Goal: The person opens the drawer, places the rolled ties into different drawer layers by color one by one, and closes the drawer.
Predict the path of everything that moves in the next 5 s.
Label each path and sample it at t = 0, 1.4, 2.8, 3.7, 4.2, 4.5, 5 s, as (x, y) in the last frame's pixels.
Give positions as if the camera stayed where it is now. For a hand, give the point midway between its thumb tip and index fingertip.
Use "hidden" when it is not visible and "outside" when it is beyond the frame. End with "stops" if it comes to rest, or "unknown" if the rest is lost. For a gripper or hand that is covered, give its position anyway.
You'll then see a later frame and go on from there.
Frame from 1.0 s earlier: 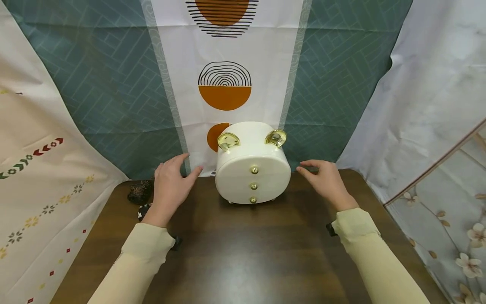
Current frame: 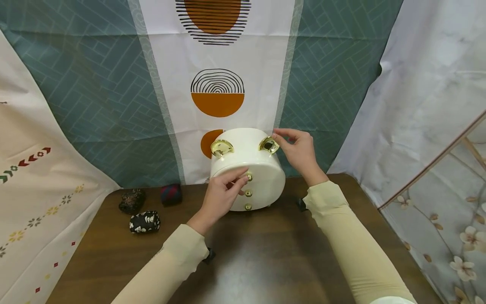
left hand: (245, 174) (248, 176) (247, 177) (247, 178) (248, 180) (248, 182) (248, 186)

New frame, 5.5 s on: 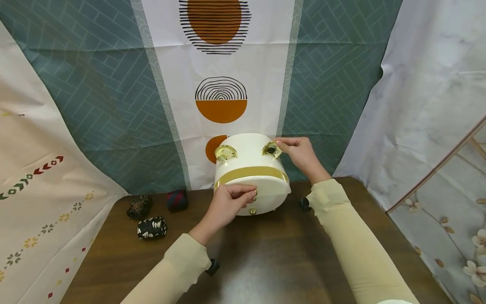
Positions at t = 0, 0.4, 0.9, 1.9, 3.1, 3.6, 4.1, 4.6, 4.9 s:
cream arched drawer with gold knob: (258, 187) (259, 188) (259, 193) (257, 196) stops
left hand: (253, 193) (255, 196) (257, 202) (259, 212) (180, 153) (171, 162) (172, 184) (175, 191) (176, 193)

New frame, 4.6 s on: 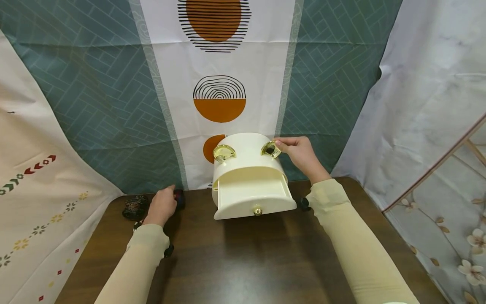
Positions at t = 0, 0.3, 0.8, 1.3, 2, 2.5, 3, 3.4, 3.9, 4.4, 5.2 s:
rolled red and navy striped tie: (179, 199) (179, 199) (181, 200) (183, 202) (184, 206) (187, 182) (200, 163) (224, 165) (245, 174) (255, 182) (258, 184)
left hand: (172, 191) (173, 193) (177, 203) (180, 205) (181, 211) (181, 180) (193, 159) (216, 161) (240, 172) (248, 178) (250, 184)

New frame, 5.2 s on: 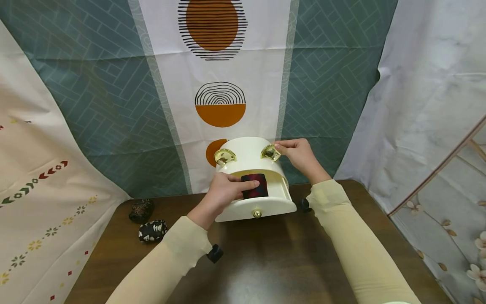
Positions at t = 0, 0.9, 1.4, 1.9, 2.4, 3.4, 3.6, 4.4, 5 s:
rolled red and navy striped tie: (255, 186) (249, 186) (248, 186) (242, 185) stops
left hand: (249, 186) (242, 187) (242, 190) (238, 176) (239, 182) (256, 215) stops

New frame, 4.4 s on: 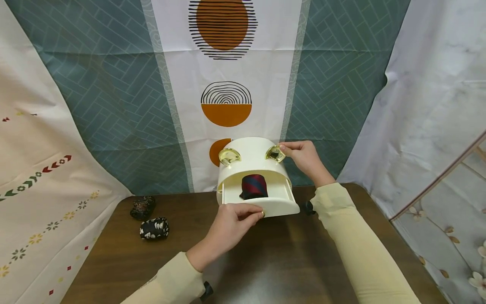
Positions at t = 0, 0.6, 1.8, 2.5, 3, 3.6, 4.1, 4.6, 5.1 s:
cream arched drawer with gold knob: (260, 203) (260, 201) (259, 191) (258, 184) (259, 181) (257, 180) (254, 182) stops
left hand: (262, 215) (261, 212) (256, 199) (254, 189) (254, 185) (253, 186) (249, 192) (251, 201) (254, 202)

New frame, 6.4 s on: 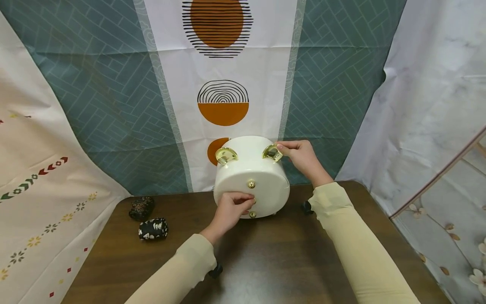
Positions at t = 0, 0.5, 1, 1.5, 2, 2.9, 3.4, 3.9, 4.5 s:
left hand: (252, 201) (252, 201) (253, 201) (252, 202) (252, 203) (254, 206) (255, 210) (255, 214) (257, 220)

